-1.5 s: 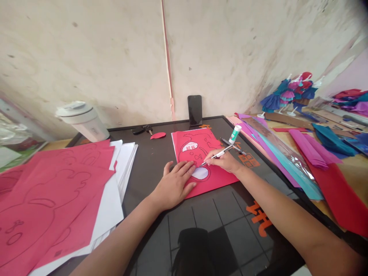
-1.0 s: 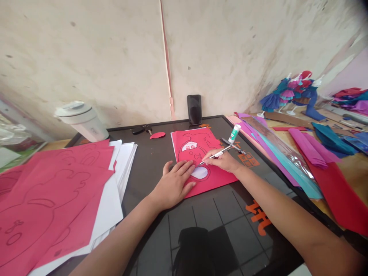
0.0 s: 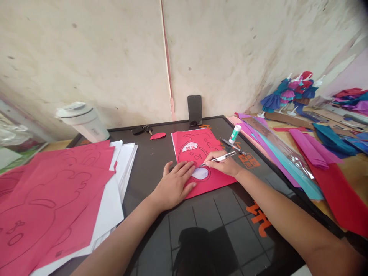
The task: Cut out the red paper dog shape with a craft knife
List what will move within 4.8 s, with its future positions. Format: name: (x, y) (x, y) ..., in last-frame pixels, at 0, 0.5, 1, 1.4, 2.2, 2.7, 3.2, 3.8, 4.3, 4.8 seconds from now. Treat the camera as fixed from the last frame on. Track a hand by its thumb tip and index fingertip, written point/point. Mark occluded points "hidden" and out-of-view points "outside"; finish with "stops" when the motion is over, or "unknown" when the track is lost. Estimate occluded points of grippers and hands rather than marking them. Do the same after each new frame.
white craft knife: (219, 159) (220, 155) (220, 156) (219, 150) (219, 150) (221, 149) (228, 164) (224, 170) stops
right hand: (206, 163)/(205, 166) (207, 160)/(209, 163) (206, 161)/(207, 164) (207, 153)/(208, 155) (209, 151)/(209, 155) (208, 152)/(207, 154) (211, 169)/(208, 170) (210, 175)/(208, 178) stops

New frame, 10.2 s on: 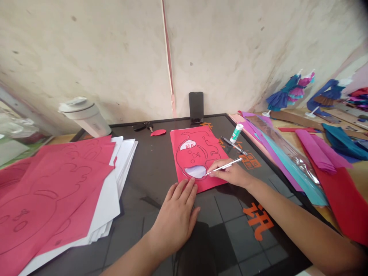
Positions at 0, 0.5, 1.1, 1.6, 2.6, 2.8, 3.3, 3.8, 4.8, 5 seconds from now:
white craft knife: (223, 167) (223, 167) (224, 167) (223, 168) (221, 172) (221, 174) (228, 161) (227, 168) (228, 160) (231, 158)
red paper sheet with dog outline: (198, 156) (198, 156) (198, 156) (198, 156) (200, 160) (200, 162) (198, 160) (197, 162) (186, 166) (186, 166)
left hand: (196, 206)/(198, 187) (197, 206)/(198, 187) (197, 206)/(198, 187) (199, 206)/(198, 187) (197, 207)/(201, 194) (197, 207)/(202, 197) (197, 206)/(198, 190) (197, 206)/(199, 192) (205, 212)/(197, 183) (206, 215)/(202, 185)
right hand: (208, 175)/(207, 176) (207, 175)/(206, 175) (210, 175)/(207, 176) (208, 175)/(206, 175) (211, 170)/(206, 165) (210, 171)/(206, 167) (212, 158)/(208, 161) (212, 165)/(210, 170) (216, 157)/(209, 151) (218, 155)/(211, 156)

